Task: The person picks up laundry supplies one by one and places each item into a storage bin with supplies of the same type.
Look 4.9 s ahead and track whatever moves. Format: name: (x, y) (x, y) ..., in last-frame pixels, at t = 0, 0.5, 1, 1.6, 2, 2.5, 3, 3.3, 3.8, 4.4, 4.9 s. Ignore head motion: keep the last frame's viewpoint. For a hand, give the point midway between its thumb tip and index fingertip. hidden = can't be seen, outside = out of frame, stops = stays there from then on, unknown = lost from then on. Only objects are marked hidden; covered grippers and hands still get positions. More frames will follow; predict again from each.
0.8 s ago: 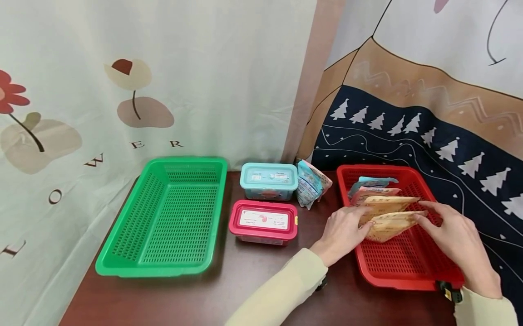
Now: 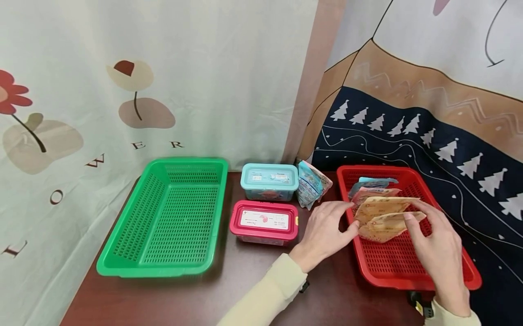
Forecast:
blue detergent pouch: (309, 187) (309, 187) (309, 187) (309, 187) (311, 184) (311, 185) (309, 187) (309, 189) (313, 194) (317, 201) (323, 206)
left hand: (349, 214) (319, 200) (298, 191) (293, 179) (298, 172) (299, 168) (300, 169) (299, 173) (302, 177) (305, 181) (309, 185)
right hand: (406, 206) (387, 204) (342, 197) (316, 184) (312, 183) (309, 181) (311, 182) (313, 184) (317, 189) (322, 193) (332, 196)

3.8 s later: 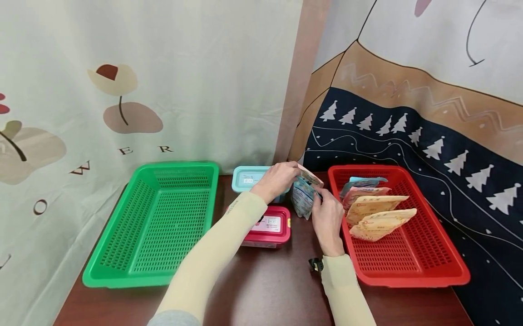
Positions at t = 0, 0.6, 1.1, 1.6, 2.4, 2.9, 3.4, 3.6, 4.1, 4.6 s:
blue detergent pouch: (303, 196) (307, 202) (312, 207) (318, 212) (334, 220) (352, 223) (372, 229) (379, 231) (392, 234) (389, 240)
left hand: (294, 178) (296, 182) (299, 186) (304, 192) (317, 199) (334, 204) (358, 212) (366, 215) (379, 223) (376, 230)
right hand: (309, 190) (313, 194) (322, 197) (332, 198) (351, 202) (372, 203) (396, 207) (405, 209) (416, 212) (409, 222)

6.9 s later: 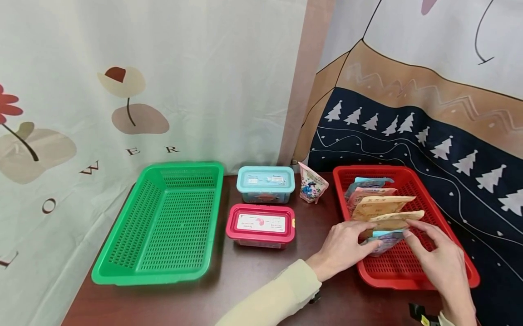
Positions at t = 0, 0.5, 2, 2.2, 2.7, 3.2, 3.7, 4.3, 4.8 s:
pink floral detergent pouch: (311, 184) (311, 184) (311, 184) (311, 184) (312, 185) (312, 184) (310, 186) (311, 191) (311, 198)
left hand: (374, 235) (351, 218) (294, 172) (294, 170) (294, 168) (298, 166) (297, 172) (297, 175) (300, 179)
right hand: (402, 226) (407, 218) (320, 189) (320, 184) (315, 180) (314, 177) (311, 178) (312, 182) (315, 186)

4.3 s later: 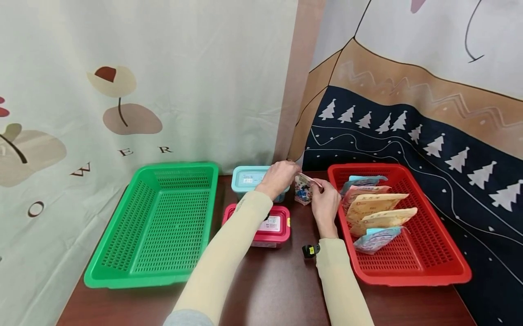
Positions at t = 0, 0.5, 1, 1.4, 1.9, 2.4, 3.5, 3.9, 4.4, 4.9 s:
pink floral detergent pouch: (304, 189) (304, 197) (307, 197) (310, 201) (316, 209) (326, 220) (372, 241) (385, 249) (392, 253) (384, 254)
left hand: (292, 174) (294, 178) (299, 177) (301, 180) (305, 186) (314, 195) (360, 221) (380, 230) (386, 239) (378, 243)
right hand: (306, 181) (309, 185) (314, 187) (318, 189) (327, 195) (339, 203) (392, 218) (409, 224) (412, 232) (400, 238)

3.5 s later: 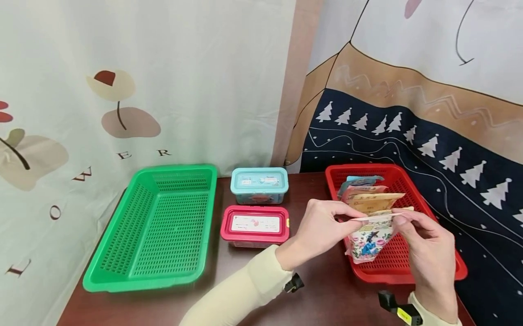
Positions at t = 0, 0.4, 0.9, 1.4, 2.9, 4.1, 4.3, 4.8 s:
pink floral detergent pouch: (370, 238) (383, 246) (390, 251) (382, 252) (377, 257) stops
left hand: (359, 219) (377, 228) (384, 236) (376, 241) (349, 238) (247, 213) (241, 214) (229, 215)
right hand: (390, 216) (406, 222) (409, 230) (397, 236) (392, 232) (290, 212) (284, 210) (278, 218)

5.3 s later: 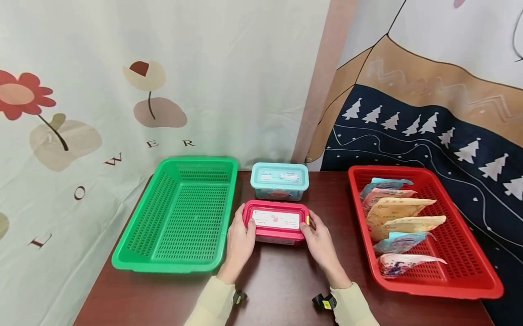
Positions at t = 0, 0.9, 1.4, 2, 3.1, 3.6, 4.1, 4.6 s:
box with pink lid: (276, 221) (283, 221) (277, 217) (250, 206) (190, 178) (188, 179) (194, 184) (192, 186)
left hand: (240, 212) (246, 213) (237, 208) (208, 198) (149, 166) (153, 167) (163, 172) (165, 169)
right hand: (298, 217) (307, 217) (304, 213) (278, 201) (213, 166) (206, 169) (210, 172) (203, 167)

